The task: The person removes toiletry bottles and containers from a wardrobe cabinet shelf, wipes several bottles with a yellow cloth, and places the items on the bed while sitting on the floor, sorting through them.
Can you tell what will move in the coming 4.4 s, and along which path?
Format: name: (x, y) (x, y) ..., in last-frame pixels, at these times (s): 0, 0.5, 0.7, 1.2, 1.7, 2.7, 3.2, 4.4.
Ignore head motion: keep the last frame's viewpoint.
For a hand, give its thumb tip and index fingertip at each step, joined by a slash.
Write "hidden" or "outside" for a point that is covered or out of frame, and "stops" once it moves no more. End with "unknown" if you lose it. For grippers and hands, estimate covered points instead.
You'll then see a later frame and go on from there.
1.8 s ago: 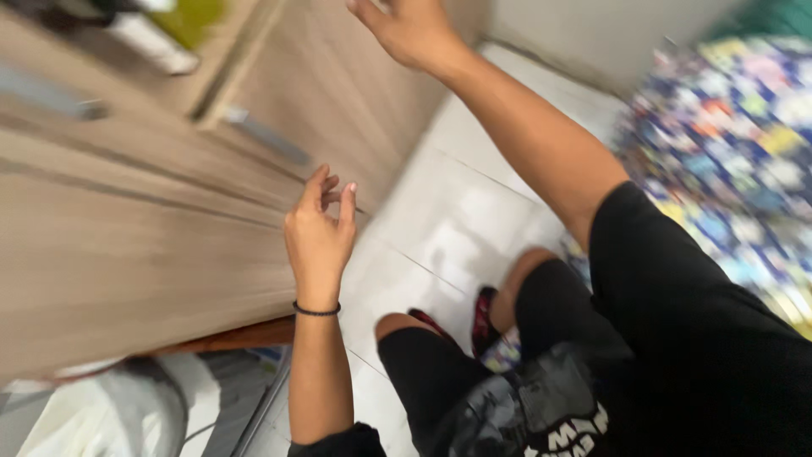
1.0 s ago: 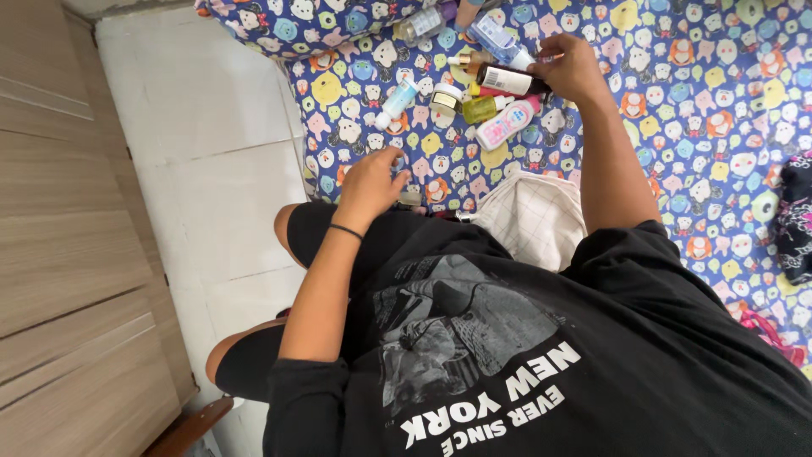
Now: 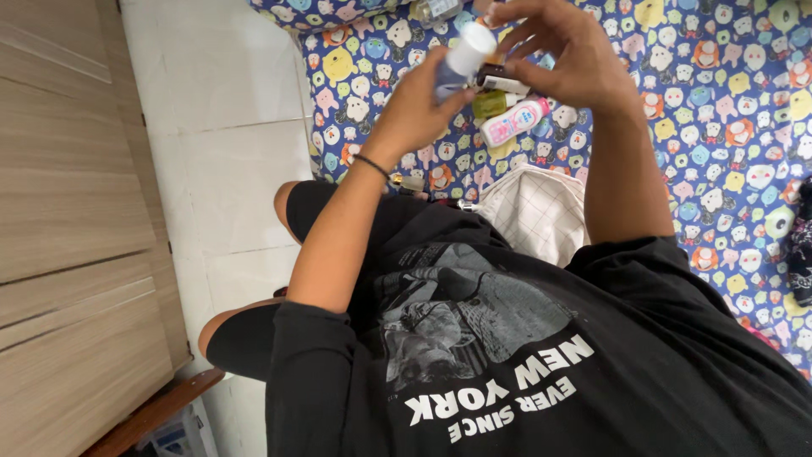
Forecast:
blue bottle with white cap: (462, 61) (399, 65) (394, 68) (335, 66) (308, 114) (81, 151) outside outside
dark brown spray bottle: (502, 80) (505, 77) (470, 91) (358, 95) (331, 116) (125, 163) outside hidden
pair of small dropper bottles: (406, 183) (406, 183) (406, 183) (406, 183) (364, 165) (218, 101) hidden hidden
left hand: (474, 95)/(455, 53) (405, 99)/(386, 63) (413, 108)/(387, 63) (386, 136)/(343, 66) (361, 136)/(320, 89) (183, 178)/(95, 145) outside unknown
right hand: (514, 72)/(509, 33) (514, 92)/(517, 62) (491, 96)/(481, 71) (405, 91)/(389, 63) (414, 198)/(383, 185) (222, 112)/(193, 65) unknown

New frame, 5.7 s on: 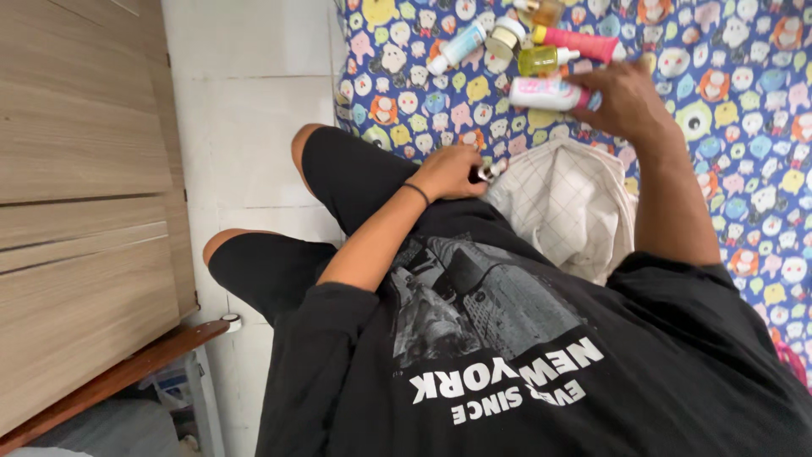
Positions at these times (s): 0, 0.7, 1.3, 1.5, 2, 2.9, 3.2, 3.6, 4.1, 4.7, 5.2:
white bottle with pink cap: (551, 94) (463, 101) (406, 53) (401, 43) (444, 34) (413, 45) (391, 59) (382, 62) (355, 64) outside hidden
dark dropper bottle with white top: (482, 173) (450, 62) outside (405, 2) outside hidden hidden hidden hidden outside hidden
pink tube with yellow cap: (579, 43) (579, 43) (563, 40) (564, 42) outside (432, 36) (402, 42) (389, 73) (374, 107) outside outside
small jar with white lid: (505, 37) (505, 37) (505, 37) (505, 37) (505, 37) (505, 37) (506, 32) (446, 62) (430, 43) outside hidden
light blue spray bottle: (458, 47) (458, 47) (458, 47) (458, 47) (458, 47) (458, 47) (458, 47) (437, 35) (413, 7) outside hidden
left hand: (479, 184)/(474, 171) (461, 72)/(454, 47) (422, 45)/(419, 10) (421, 34)/(433, 21) (462, 39)/outside (428, 36)/(405, 4) (405, 48)/(387, 23) (396, 53)/(376, 33) (368, 55)/(348, 37) outside unknown
right hand: (575, 114)/(572, 81) (470, 88)/(479, 61) (564, 53)/(578, 14) (573, 60)/(583, 41) (492, 20)/outside (489, 85)/(501, 14) (495, 50)/(496, 16) (465, 74)/(442, 52) (439, 62)/(420, 30) outside unknown

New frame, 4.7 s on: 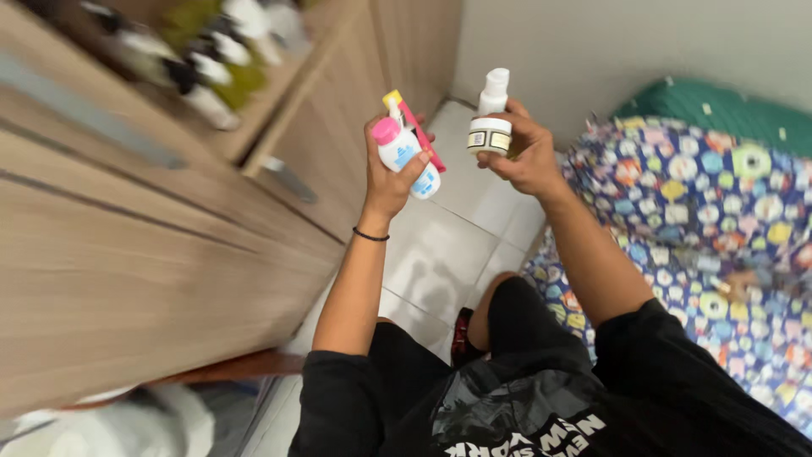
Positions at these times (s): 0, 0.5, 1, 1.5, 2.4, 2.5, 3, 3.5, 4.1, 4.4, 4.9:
white bottle with pink cap: (405, 157) (210, 101) outside outside outside outside outside stops
dark dropper bottle with white top: (397, 114) hidden hidden hidden outside outside outside outside outside (267, 4) outside
pink tube with yellow cap: (416, 132) (262, 32) outside outside outside outside outside outside outside outside outside
small jar with white lid: (488, 137) outside outside stops
light blue spray bottle: (494, 94) outside outside outside stops
left hand: (428, 155)/(398, 116) (228, 85)/(163, 52) outside outside outside outside outside outside outside (279, 17)/(271, 2) outside
right hand: (482, 155)/(482, 121) outside outside outside outside outside outside outside outside outside (321, 26)/(321, 10)

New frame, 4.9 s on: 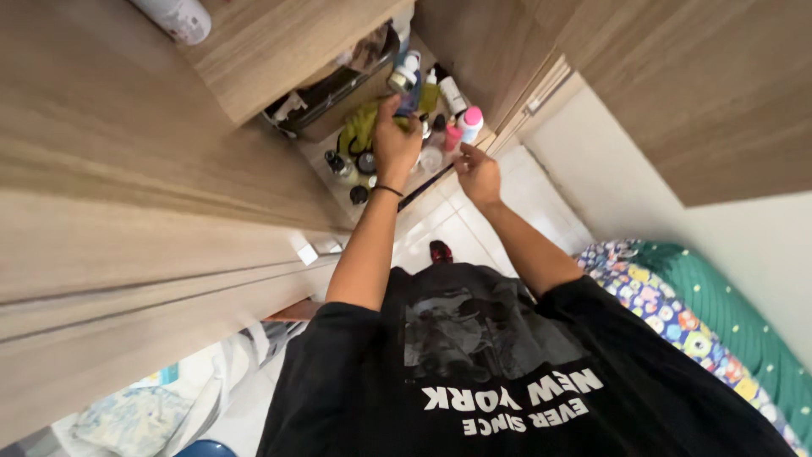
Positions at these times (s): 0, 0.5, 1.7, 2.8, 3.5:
clear bottle with purple cap: hidden hidden (648, 387) (606, 375) (539, 302)
beige cosmetic tube: hidden hidden (665, 408) (634, 401) (629, 359)
amber dropper bottle: hidden hidden (655, 412) (625, 404) (617, 363)
left hand: (416, 116)/(401, 97) (487, 225)/(490, 209) (552, 315)/(564, 306) (604, 382)/(603, 362) (543, 308)/(540, 291)
right hand: (457, 158)/(462, 144) (536, 256)/(539, 250) (635, 406)/(680, 424) (620, 396)/(632, 394) (607, 356)/(614, 357)

